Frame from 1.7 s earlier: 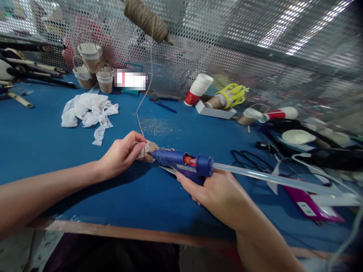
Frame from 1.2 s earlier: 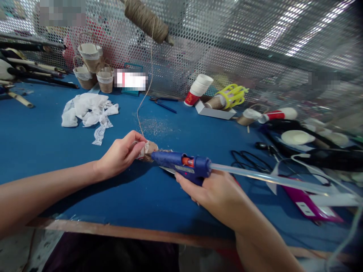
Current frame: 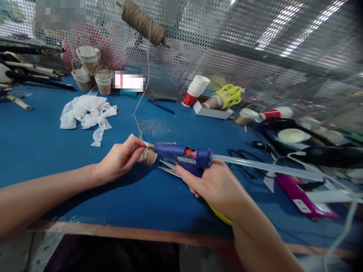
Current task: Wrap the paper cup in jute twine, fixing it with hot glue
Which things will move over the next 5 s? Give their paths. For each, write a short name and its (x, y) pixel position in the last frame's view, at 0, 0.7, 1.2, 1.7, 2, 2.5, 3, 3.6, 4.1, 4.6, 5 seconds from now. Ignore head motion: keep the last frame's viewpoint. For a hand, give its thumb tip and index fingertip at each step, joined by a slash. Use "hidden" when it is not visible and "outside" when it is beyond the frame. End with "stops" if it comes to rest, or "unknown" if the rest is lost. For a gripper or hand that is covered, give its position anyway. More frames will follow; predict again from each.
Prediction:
twine-wrapped paper cup: (146, 154) (146, 153) (146, 153) (147, 152) (147, 153) (148, 157) (154, 168) (152, 170) (153, 172) (152, 172) (144, 152)
blue hot glue gun: (187, 157) (182, 150) (185, 151) (197, 141) (195, 133) (188, 138) stops
jute twine strand: (135, 113) (136, 113) (135, 113) (136, 111) (135, 110) (131, 109) (141, 110) (155, 114) (153, 115) (145, 114) (140, 112)
left hand: (141, 150)/(143, 148) (141, 151)/(145, 150) (141, 150)/(144, 149) (140, 149)/(144, 148) (141, 150)/(144, 149) (145, 163)/(150, 162) (147, 170)/(153, 170) (147, 159)/(149, 156) (145, 163)/(151, 157) (143, 164)/(149, 159) (139, 142)/(141, 140)
right hand: (177, 165)/(185, 178) (174, 160)/(182, 174) (176, 161)/(184, 175) (184, 155)/(187, 160) (187, 137)/(188, 143) (185, 137)/(186, 144) (153, 144)/(155, 147) (165, 137)/(170, 146) (157, 140)/(165, 150) (151, 146)/(159, 153) (152, 151)/(159, 140)

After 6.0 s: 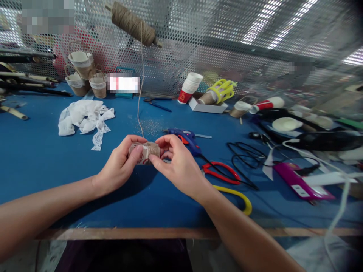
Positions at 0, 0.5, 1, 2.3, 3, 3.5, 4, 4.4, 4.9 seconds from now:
left hand: (141, 146)/(144, 143) (141, 156)/(148, 143) (143, 146)/(145, 139) (145, 152)/(149, 136) (143, 142)/(149, 139) (138, 136)/(146, 141) (139, 134)/(145, 140) (141, 136)/(146, 141) (141, 136)/(146, 141)
right hand: (152, 156)/(155, 146) (161, 140)/(165, 142) (160, 143)/(163, 139) (164, 141)/(165, 135) (157, 149)/(155, 142) (153, 148)/(154, 142) (150, 153)/(153, 141) (150, 159)/(151, 144) (151, 159)/(150, 146)

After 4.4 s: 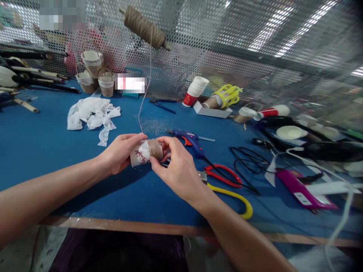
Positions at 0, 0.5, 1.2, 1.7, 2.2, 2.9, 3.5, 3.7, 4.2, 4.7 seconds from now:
left hand: (147, 134)/(152, 140) (147, 134)/(151, 139) (147, 135)/(152, 142) (148, 135)/(152, 140) (147, 135)/(151, 138) (148, 135)/(152, 140) (143, 134)/(147, 137) (144, 135)/(148, 139) (148, 138)/(152, 136) (150, 147)/(152, 144)
right hand: (155, 157)/(156, 142) (155, 157)/(156, 144) (155, 159)/(155, 144) (153, 159)/(155, 145) (153, 159)/(156, 145) (153, 158)/(157, 145) (153, 157)/(156, 141) (153, 159)/(155, 142) (202, 133)/(190, 134) (189, 145)/(192, 147)

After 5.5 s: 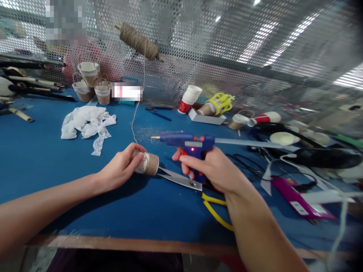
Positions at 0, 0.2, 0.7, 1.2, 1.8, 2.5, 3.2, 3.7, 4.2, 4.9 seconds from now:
blue hot glue gun: (192, 144) (189, 153) (191, 164) (191, 165) (191, 164) (188, 159) (190, 167) (191, 167) (191, 169) (192, 162)
left hand: (142, 154)/(144, 154) (142, 154)/(144, 154) (143, 159)/(145, 156) (143, 159)/(145, 156) (144, 161)/(146, 156) (143, 161)/(147, 156) (143, 161)/(146, 156) (143, 161)/(146, 156) (143, 161)/(146, 156) (143, 165)/(147, 159)
right hand: (179, 155)/(178, 157) (178, 165)/(186, 175) (181, 172)/(181, 176) (193, 177)/(180, 178) (181, 170)/(185, 177) (180, 168)/(190, 179) (188, 174)/(184, 181) (195, 173)/(186, 182) (193, 175)/(187, 185) (187, 168)/(191, 177)

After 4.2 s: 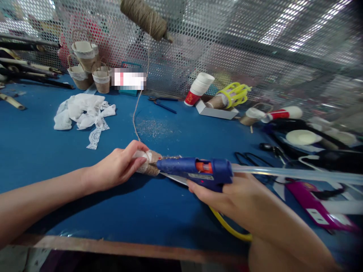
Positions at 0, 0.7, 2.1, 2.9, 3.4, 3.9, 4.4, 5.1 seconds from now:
twine-wrapped paper cup: (147, 163) (150, 164) (149, 164) (149, 161) (149, 161) (151, 166) (152, 169) (153, 174)
blue hot glue gun: (199, 171) (200, 162) (200, 164) (209, 150) (193, 133) (190, 139) stops
jute twine strand: (133, 116) (135, 116) (133, 116) (133, 113) (136, 108) (137, 110) (144, 115) (144, 117)
left hand: (143, 158)/(146, 152) (143, 162)/(147, 155) (142, 160)/(147, 154) (143, 159)/(148, 148) (143, 163)/(151, 146) (144, 171)/(156, 150) (146, 165)/(152, 145) (143, 173)/(155, 152)
right hand: (200, 177)/(192, 188) (193, 169)/(197, 179) (193, 170)/(189, 180) (192, 166)/(205, 174) (185, 135)/(189, 145) (151, 145)/(151, 152) (160, 143)/(162, 147) (157, 147)/(159, 152)

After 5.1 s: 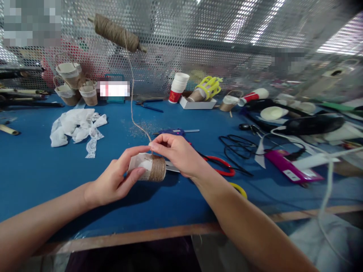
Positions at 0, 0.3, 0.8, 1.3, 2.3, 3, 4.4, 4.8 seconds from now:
twine-wrapped paper cup: (149, 167) (149, 167) (140, 153) (138, 152) (133, 150) (135, 150) (138, 156) (137, 155)
blue hot glue gun: (176, 132) (176, 132) (176, 132) (176, 132) (176, 132) (176, 132) (179, 147) (175, 152)
jute twine strand: (133, 121) (129, 121) (127, 117) (124, 114) (118, 111) (123, 111) (121, 118) (120, 120)
left hand: (140, 169)/(147, 149) (139, 172)/(148, 149) (133, 148)/(136, 135) (139, 152)/(137, 134) (133, 142)/(137, 138) (137, 150)/(138, 140) (132, 147)/(137, 148) (132, 147)/(137, 148)
right hand: (148, 144)/(152, 149) (147, 147)/(151, 152) (153, 133)/(150, 140) (145, 148)/(147, 142) (140, 162)/(140, 143) (138, 160)/(142, 139) (170, 159)/(182, 167) (168, 160)/(168, 165)

